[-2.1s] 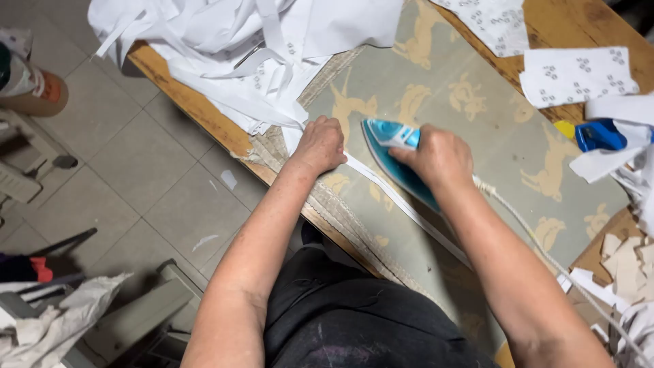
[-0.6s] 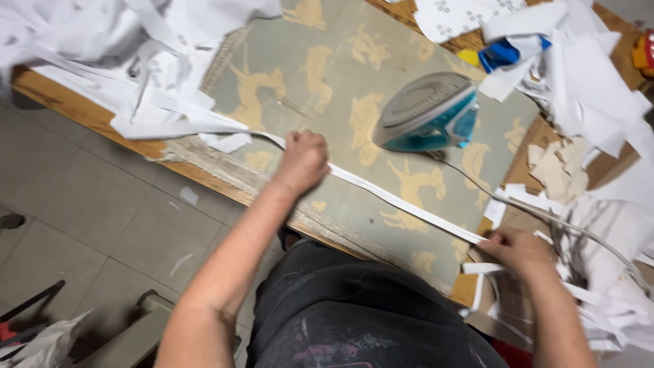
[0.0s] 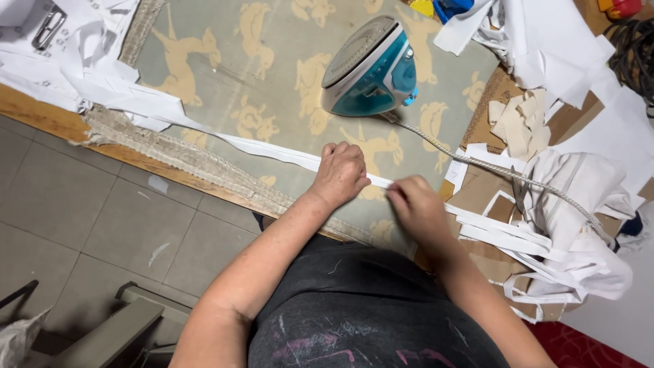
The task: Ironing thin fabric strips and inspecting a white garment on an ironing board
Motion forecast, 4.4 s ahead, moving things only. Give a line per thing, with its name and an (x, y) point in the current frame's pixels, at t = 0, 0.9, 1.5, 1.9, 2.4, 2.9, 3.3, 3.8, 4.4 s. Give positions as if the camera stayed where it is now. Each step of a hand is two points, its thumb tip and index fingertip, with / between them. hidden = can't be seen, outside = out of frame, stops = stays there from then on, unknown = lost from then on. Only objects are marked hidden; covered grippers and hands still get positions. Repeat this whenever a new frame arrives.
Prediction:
teal and white steam iron: (370, 72) (370, 72) (370, 72) (370, 72) (391, 140) (395, 189) (377, 184) (370, 181) (345, 173)
long thin white fabric strip: (319, 164) (339, 166) (339, 166) (338, 167) (337, 168) (337, 168) (326, 164) (306, 160) (287, 155)
left hand: (369, 181)/(359, 177) (334, 172)/(327, 169) (332, 166)/(325, 167) (331, 168)/(325, 169) (330, 169)/(323, 170) (330, 168)/(324, 170) (317, 171)/(316, 166) (304, 161)/(299, 160) (284, 158)/(278, 156)
right hand: (388, 193)/(389, 189) (378, 185)/(382, 182) (379, 184)/(382, 180) (392, 133)/(421, 101) (396, 148)/(432, 135) (396, 203)/(421, 188) (378, 198)/(407, 182) (370, 194)/(397, 175) (345, 185)/(372, 164)

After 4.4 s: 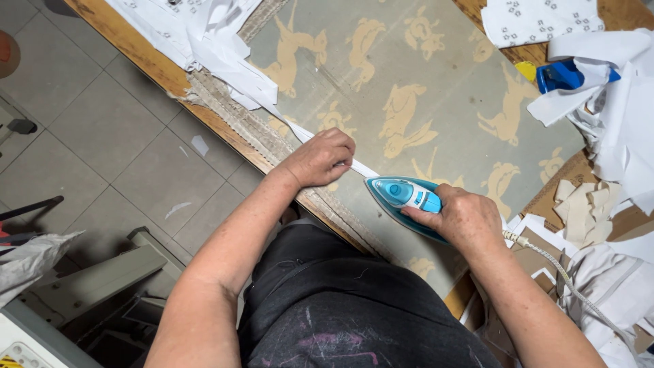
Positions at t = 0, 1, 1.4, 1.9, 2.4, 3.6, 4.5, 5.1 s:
teal and white steam iron: (411, 202) (382, 184) (374, 177) (364, 170) (351, 159) (328, 138) (475, 112) (473, 112)
long thin white fabric strip: (356, 166) (333, 151) (321, 144) (306, 136) (303, 133) (294, 128) (322, 143) (343, 162)
left hand: (352, 168)/(346, 164) (332, 152)/(319, 150) (320, 144)/(310, 141) (303, 137)/(296, 134) (299, 135)/(291, 134) (287, 130)/(280, 128) (288, 126)/(282, 126) (317, 143)/(311, 143)
right hand: (408, 214)/(438, 202) (379, 193)/(408, 180) (369, 185)/(400, 173) (359, 178)/(391, 168) (345, 168)/(377, 156) (320, 138)/(361, 138) (485, 149)/(493, 140) (445, 248)/(458, 250)

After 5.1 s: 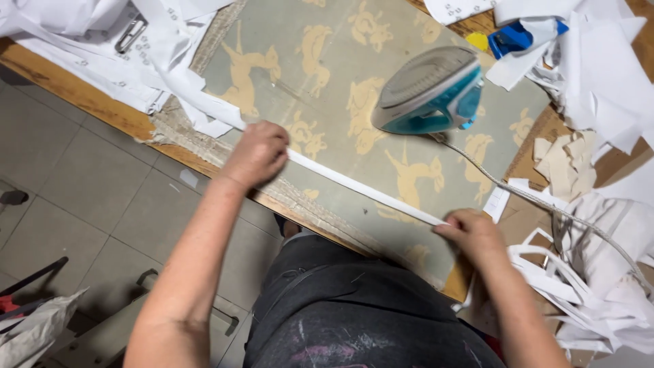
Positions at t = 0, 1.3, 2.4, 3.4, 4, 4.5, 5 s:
teal and white steam iron: (429, 94) (429, 94) (429, 94) (475, 219) (467, 222) (448, 211) (435, 204)
long thin white fabric strip: (317, 168) (385, 179) (371, 172) (370, 172) stops
left hand: (287, 155)/(280, 156) (381, 188)/(376, 173) (364, 166)/(357, 167) (363, 170)/(358, 166) (361, 167)/(357, 156) (363, 171)/(361, 161) (364, 168)/(360, 162)
right hand: (434, 229)/(448, 228) (425, 201)/(436, 206) (422, 199)/(433, 200) (478, 226)/(504, 223) (474, 238)/(495, 222) (454, 225)/(476, 207) (441, 218)/(461, 196)

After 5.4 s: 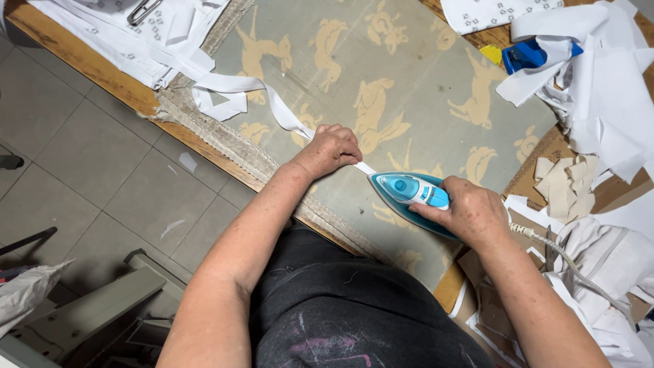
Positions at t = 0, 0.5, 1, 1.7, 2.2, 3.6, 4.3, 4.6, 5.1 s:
teal and white steam iron: (416, 198) (407, 191) (405, 190) (399, 186) (397, 185) (403, 188) (392, 183) (388, 179) (383, 178)
long thin white fabric strip: (362, 167) (356, 163) (351, 160) (323, 143) (343, 154) (344, 152) (343, 152) (340, 148) (324, 135)
left hand: (360, 164)/(359, 159) (355, 166)/(356, 159) (349, 157)/(349, 153) (320, 140)/(311, 130) (346, 151)/(343, 146) (339, 153)/(339, 150) (339, 147)/(336, 145) (339, 147)/(334, 144) (319, 133)/(312, 130)
right hand: (416, 208)/(443, 193) (401, 198)/(431, 184) (398, 195)/(427, 183) (392, 192)/(421, 177) (391, 192)/(418, 176) (400, 194)/(426, 180) (385, 188)/(412, 172) (380, 183)/(408, 168) (376, 182)/(404, 166)

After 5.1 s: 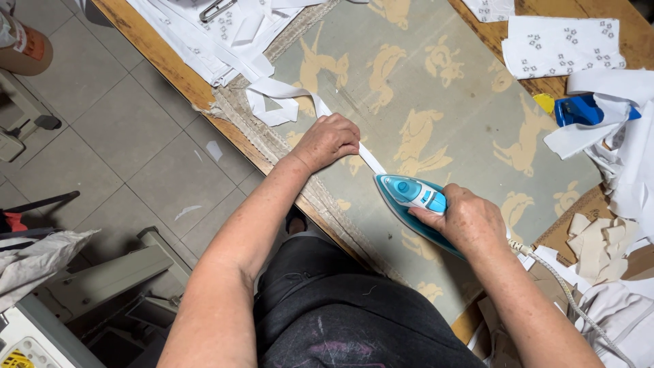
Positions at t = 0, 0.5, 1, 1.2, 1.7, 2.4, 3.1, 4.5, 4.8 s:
teal and white steam iron: (417, 206) (409, 199) (421, 210) (417, 208) (418, 209) (412, 206) (397, 186) (390, 175) (387, 169)
long thin white fabric strip: (366, 155) (365, 154) (365, 157) (367, 157) (369, 158) (368, 159) (363, 150) (348, 128) (345, 123)
left hand: (362, 152)/(354, 148) (358, 153)/(351, 149) (361, 154)/(351, 148) (362, 152)/(350, 146) (365, 156)/(353, 145) (359, 153)/(361, 146) (364, 145)/(359, 139) (345, 126)/(341, 122) (342, 123)/(336, 118)
right hand: (414, 212)/(442, 200) (406, 206)/(435, 194) (417, 215)/(443, 207) (416, 216)/(443, 204) (418, 217)/(443, 204) (411, 215)/(438, 198) (392, 193)/(423, 184) (386, 183)/(415, 175) (386, 175)/(414, 169)

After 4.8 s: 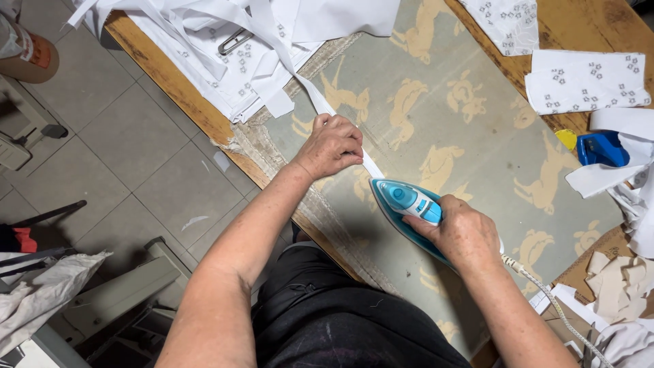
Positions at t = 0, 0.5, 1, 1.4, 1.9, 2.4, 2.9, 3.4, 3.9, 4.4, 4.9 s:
teal and white steam iron: (411, 213) (404, 204) (396, 191) (389, 182) (382, 169) (375, 159) (371, 154) (382, 155) (523, 191) (517, 191) (517, 191)
long thin white fabric strip: (368, 163) (365, 158) (350, 140) (349, 138) (341, 127) (334, 116) (331, 113) (333, 117) (377, 175) (384, 187) (430, 238)
left hand: (365, 163)/(358, 156) (362, 159)/(355, 152) (346, 137)/(339, 132) (346, 133)/(337, 129) (338, 126)/(332, 123) (328, 113)/(325, 113) (326, 111)/(321, 111) (327, 111)/(323, 112) (326, 115)/(326, 117) (324, 114)/(324, 118) (420, 225)/(416, 227)
right hand: (411, 221)/(439, 213) (405, 211)/(433, 200) (395, 199)/(425, 191) (390, 188)/(419, 180) (379, 175)/(410, 169) (373, 164)/(405, 160) (365, 158)/(396, 155) (372, 152)/(407, 150) (530, 229)/(536, 208) (457, 274)/(466, 274) outside/(563, 365)

